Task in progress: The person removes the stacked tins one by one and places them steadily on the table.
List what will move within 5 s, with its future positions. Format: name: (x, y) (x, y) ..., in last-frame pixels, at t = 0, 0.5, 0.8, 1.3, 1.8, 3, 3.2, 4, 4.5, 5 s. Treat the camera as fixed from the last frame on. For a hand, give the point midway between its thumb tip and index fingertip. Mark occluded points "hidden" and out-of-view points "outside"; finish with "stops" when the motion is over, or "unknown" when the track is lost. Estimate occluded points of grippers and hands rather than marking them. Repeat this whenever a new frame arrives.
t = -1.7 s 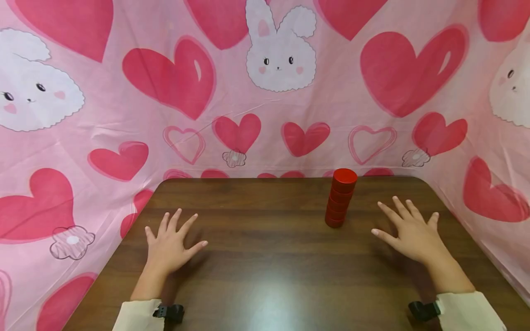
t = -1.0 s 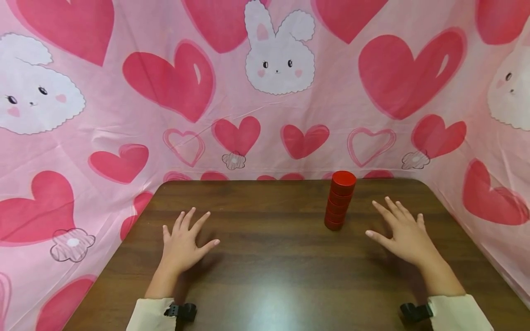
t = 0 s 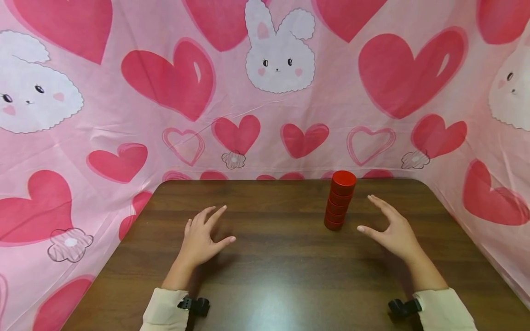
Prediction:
left hand: (229, 224) (236, 222) (241, 222) (249, 220) (255, 221) (270, 225) (273, 225) (285, 226) (294, 221) (302, 213)
right hand: (365, 213) (356, 215) (353, 213) (349, 209) (347, 204) (344, 199) stops

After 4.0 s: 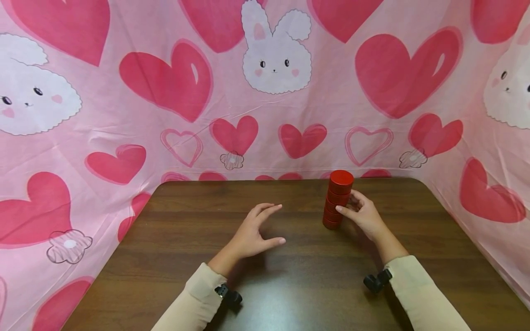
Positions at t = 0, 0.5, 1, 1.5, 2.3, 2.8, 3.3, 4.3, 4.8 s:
left hand: (283, 226) (291, 221) (300, 212) (309, 206) (320, 192) (331, 186) (341, 181) stops

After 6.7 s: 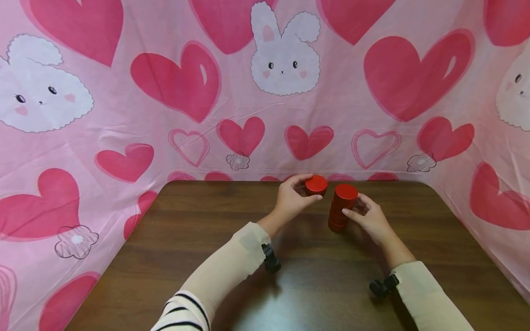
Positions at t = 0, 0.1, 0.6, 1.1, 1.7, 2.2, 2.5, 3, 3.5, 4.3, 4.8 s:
small round red tin: (316, 186) (315, 187) (311, 192) (307, 198) (304, 206) (303, 212) stops
left hand: (317, 187) (317, 187) (313, 193) (308, 199) (306, 208) (304, 214) (301, 216) (301, 211) (300, 205) (303, 197) (314, 197)

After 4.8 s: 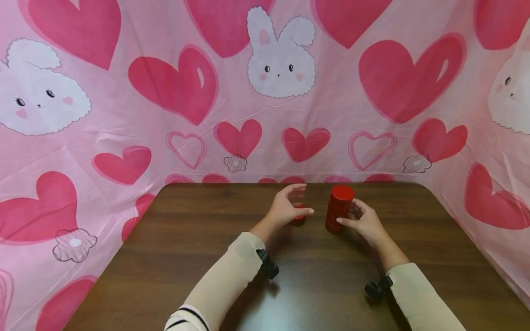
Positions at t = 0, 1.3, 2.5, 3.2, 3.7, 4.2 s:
small round red tin: (342, 196) (342, 196) (342, 196) (337, 196) (331, 197) (324, 198)
left hand: (311, 198) (340, 197) (346, 197) (341, 196) (335, 196) (328, 198)

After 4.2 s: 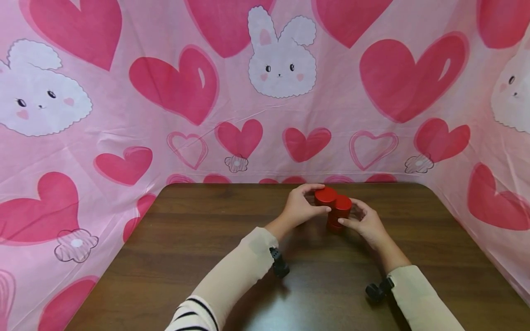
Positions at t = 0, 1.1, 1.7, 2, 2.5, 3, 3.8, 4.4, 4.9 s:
small round red tin: (325, 199) (312, 201) (305, 201) (303, 202) (298, 203) (289, 204) (277, 206) (272, 211) (270, 214)
left hand: (329, 198) (314, 201) (307, 201) (304, 202) (300, 203) (291, 203) (278, 207) (273, 212) (272, 215)

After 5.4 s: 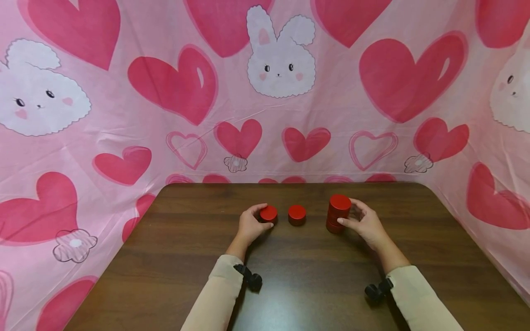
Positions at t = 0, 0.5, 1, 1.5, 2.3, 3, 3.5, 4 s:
left hand: (270, 216) (270, 211) (274, 209) (279, 208) (289, 210) (301, 211) (313, 212) (324, 209)

